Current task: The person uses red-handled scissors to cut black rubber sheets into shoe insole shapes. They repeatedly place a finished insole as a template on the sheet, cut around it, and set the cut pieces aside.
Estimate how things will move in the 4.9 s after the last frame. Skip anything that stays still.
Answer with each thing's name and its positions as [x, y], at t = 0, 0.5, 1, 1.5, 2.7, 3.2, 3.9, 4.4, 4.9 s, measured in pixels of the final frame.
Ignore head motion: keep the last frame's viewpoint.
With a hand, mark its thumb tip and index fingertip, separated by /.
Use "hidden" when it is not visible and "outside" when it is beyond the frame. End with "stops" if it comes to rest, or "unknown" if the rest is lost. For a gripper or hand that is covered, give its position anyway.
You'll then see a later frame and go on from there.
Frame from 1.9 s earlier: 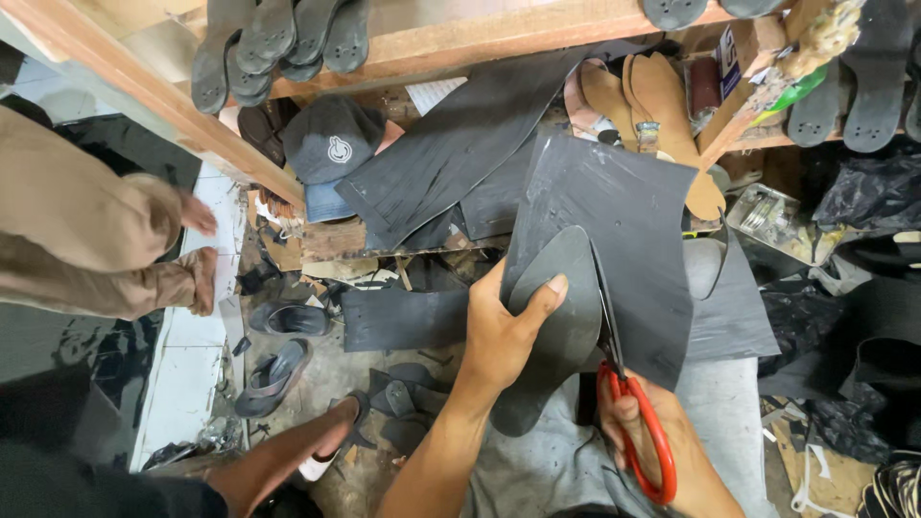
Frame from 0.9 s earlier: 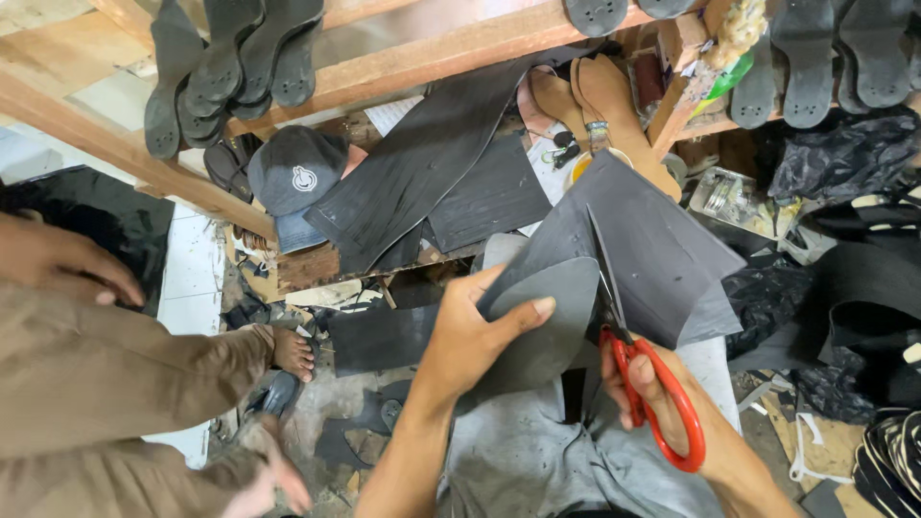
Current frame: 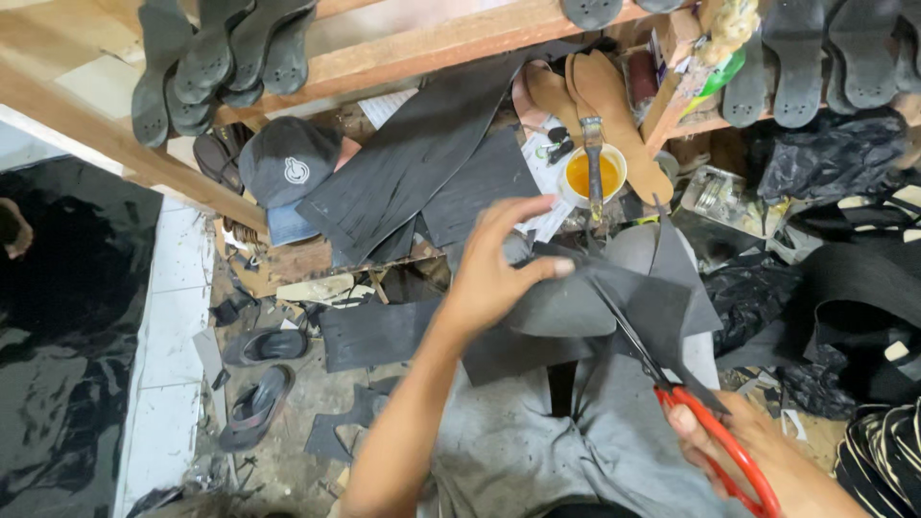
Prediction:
red-handled scissors: [671, 391] [660, 402] [635, 401] [604, 407] [590, 406] [591, 400] [597, 399] [622, 381] [650, 320]
dark grey shoe sole: [554, 305] [524, 286] [506, 260] [489, 258] [504, 254] [512, 260] [491, 242] [563, 329] [581, 349]
black rubber sheet: [640, 302] [648, 317] [656, 283] [627, 269] [616, 335] [604, 326] [599, 300] stops
left hand: [554, 270]/[544, 227] [536, 309]/[532, 289] [528, 296]/[520, 268] [503, 295]/[497, 266] [501, 303]/[504, 278] [514, 328]/[522, 307] [496, 324]/[506, 298] [474, 304]/[471, 266] [514, 338]/[522, 319]
right hand: [666, 402]/[676, 419] [671, 434]/[676, 410] [711, 431]/[589, 455] [615, 438]/[593, 414] [622, 421]/[593, 432] [616, 415]/[592, 421] [618, 402]/[596, 432] [574, 416]/[571, 369] [583, 338]/[605, 308]

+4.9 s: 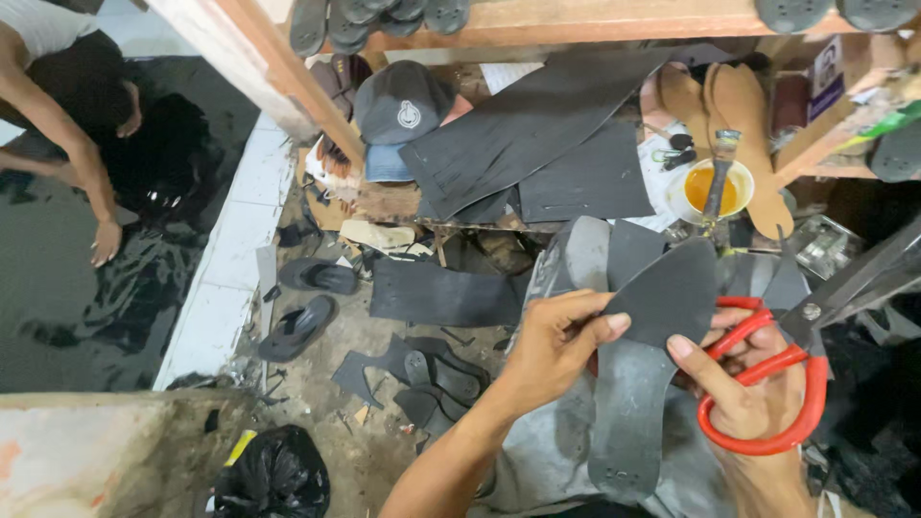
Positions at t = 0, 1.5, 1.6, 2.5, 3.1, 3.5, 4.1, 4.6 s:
red-handled scissors: [792, 338] [718, 282] [708, 260] [614, 166] stops
dark grey shoe sole: [648, 360] [412, 392] [429, 388] stops
black rubber sheet: [685, 317] [685, 317] [685, 317] [685, 317] [705, 317] [871, 417] [762, 349] [671, 361]
notched black rubber offcut: [633, 256] [633, 256] [633, 256] [601, 325] [594, 333] [672, 324] [691, 386] [645, 361]
left hand: [623, 320]/[633, 305] [410, 396]/[399, 400] [424, 396]/[403, 397] [535, 333]/[531, 315] [544, 333]/[533, 320] [545, 306]/[548, 286] [638, 366]/[657, 323] [672, 381]/[662, 327]
right hand: [681, 343]/[710, 321] [689, 260]/[687, 263] [674, 253]/[672, 265] [612, 164]/[631, 142] [734, 239]/[738, 217] outside/[916, 307] [827, 355]/[830, 362] [718, 399]/[734, 348]

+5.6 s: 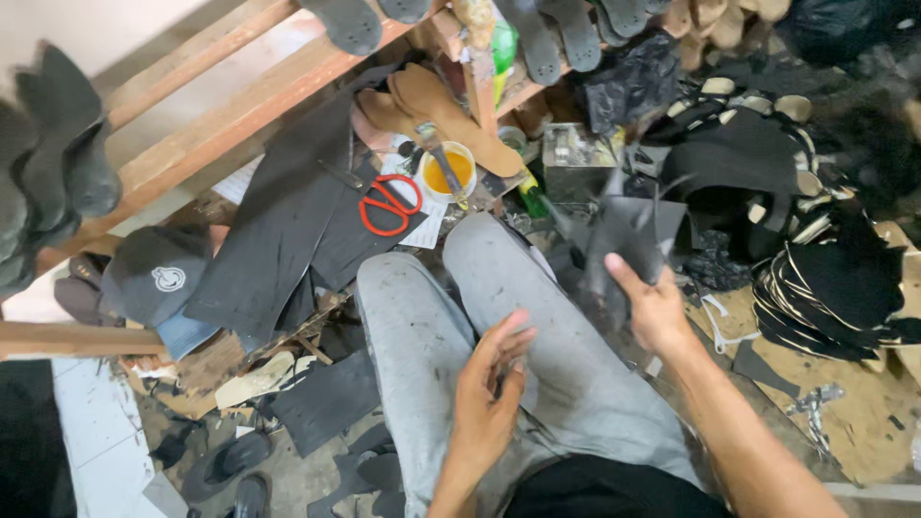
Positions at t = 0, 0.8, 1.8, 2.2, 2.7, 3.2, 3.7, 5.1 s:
red-handled scissors: [377, 197] [377, 197] [362, 206] [321, 242] [326, 245] [343, 232] [378, 242] [348, 215]
long black rubber sheet: [281, 216] [281, 216] [281, 216] [281, 216] [267, 210] [262, 202] [213, 230] [230, 243]
square black rubber sheet: [357, 230] [357, 230] [287, 257] [229, 256] [160, 277] [160, 277] [160, 277] [179, 404]
left hand: [521, 376]/[519, 315] [343, 320]/[334, 298] [307, 260]/[298, 244] [269, 244]/[289, 229] [238, 244]/[245, 243] [237, 241]/[238, 243] [174, 225]/[161, 230] [303, 393]/[302, 373]
right hand: [613, 268]/[608, 263] [649, 328]/[656, 337] [368, 216]/[354, 181] [329, 257]/[307, 210] [348, 250]/[322, 216] [359, 244]/[344, 204] [383, 257]/[385, 217] [361, 209]/[346, 185]

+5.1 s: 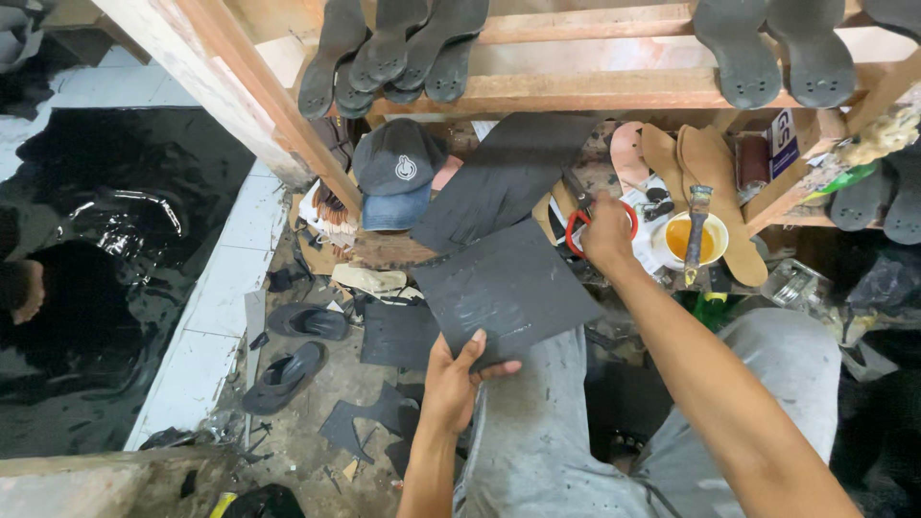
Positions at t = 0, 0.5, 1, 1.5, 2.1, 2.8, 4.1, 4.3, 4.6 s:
square black rubber sheet: [507, 292] [516, 300] [521, 284] [559, 249] [571, 252] [578, 260] [536, 260] [517, 261] [510, 272]
dark grey shoe sole: [737, 43] [730, 18] [713, 21] [580, 320] [575, 330] [574, 331] [512, 345] [496, 349] [498, 354]
left hand: [480, 333]/[484, 315] [492, 356]/[499, 323] [480, 314]/[496, 302] [509, 289]/[525, 275] [509, 280]/[541, 272] [508, 281]/[541, 274] [502, 319]/[505, 309] [487, 326]/[486, 314] [473, 313]/[472, 300]
right hand: [590, 219]/[595, 192] [679, 89]/[693, 63] [714, 48]/[721, 43] [603, 360]/[595, 345] [599, 367]/[591, 357] [598, 371]/[590, 359] [586, 317]/[584, 302] [595, 246]/[601, 233] [595, 233]/[606, 219]

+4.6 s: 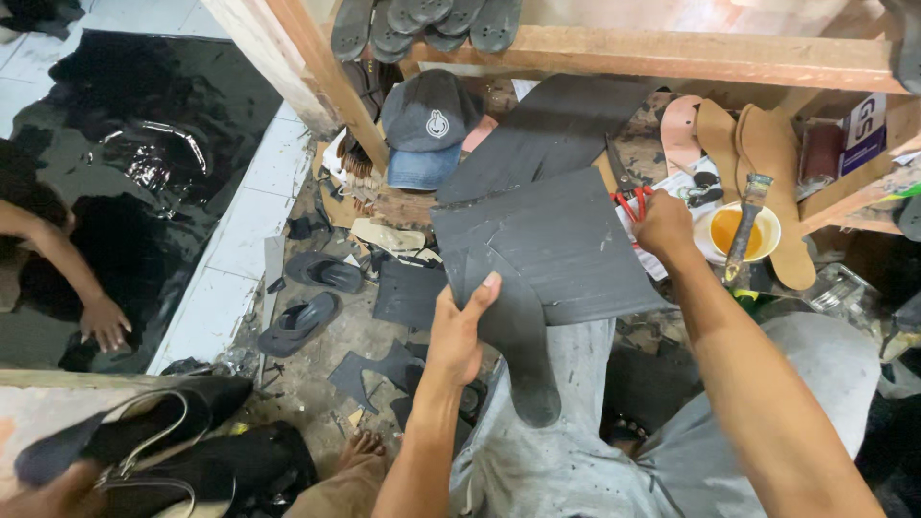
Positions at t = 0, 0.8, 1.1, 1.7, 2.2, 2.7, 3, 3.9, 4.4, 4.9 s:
red-handled scissors: [627, 199] [633, 442] [627, 449] [630, 444] [649, 414] [655, 447] [660, 417] [686, 402] [732, 438] [696, 435]
square black rubber sheet: [550, 252] [576, 233] [618, 239] [606, 246] [661, 283] [634, 276] [692, 325] [716, 348] [752, 403] [740, 402]
dark grey shoe sole: [515, 331] [543, 324] [567, 329] [558, 330] [581, 341] [568, 320] [594, 377] [600, 370] [612, 320] [598, 300]
left hand: [495, 286]/[494, 273] [515, 264]/[515, 253] [554, 272]/[554, 265] [551, 270]/[554, 269] [584, 282]/[585, 286] [571, 273]/[572, 272] [612, 325]/[615, 314] [636, 342]/[632, 337] [639, 337]/[627, 360] [635, 338]/[631, 321]
right hand: [631, 214]/[645, 201] [631, 457]/[618, 451] [606, 456]/[617, 457] [621, 453]/[612, 458] [642, 424]/[631, 443] [689, 440]/[615, 457] [670, 421]/[628, 442] [692, 405]/[652, 427] [719, 433]/[712, 474] [691, 443]/[664, 447]

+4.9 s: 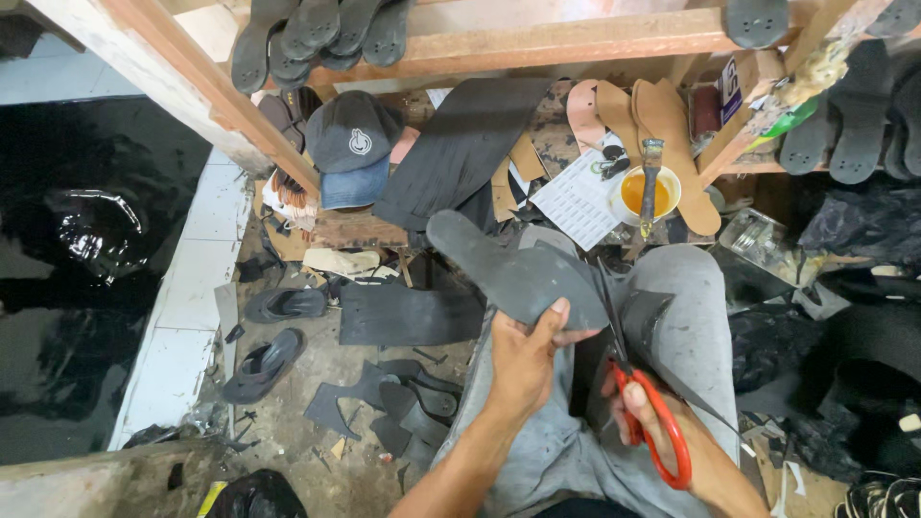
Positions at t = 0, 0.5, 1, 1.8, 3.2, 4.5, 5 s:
red-handled scissors: [627, 377] [626, 379] [610, 374] [650, 343] [630, 353] [621, 322] [699, 382]
square black rubber sheet: [655, 338] [637, 324] [634, 308] [675, 310] [656, 314] [685, 324] [685, 324]
dark grey shoe sole: [521, 273] [525, 261] [516, 249] [540, 229] [540, 216] [531, 329] [411, 372]
left hand: [559, 301]/[553, 287] [547, 291]/[546, 268] [541, 285]/[530, 255] [549, 295]/[548, 259] [549, 293]/[551, 259] [522, 306]/[525, 292] [383, 340]/[374, 336]
right hand: [629, 387]/[612, 398] [621, 388]/[621, 411] [631, 382]/[592, 393] [648, 341]/[640, 365] [643, 352]/[618, 387] [604, 328]/[589, 340] [684, 406]/[682, 393]

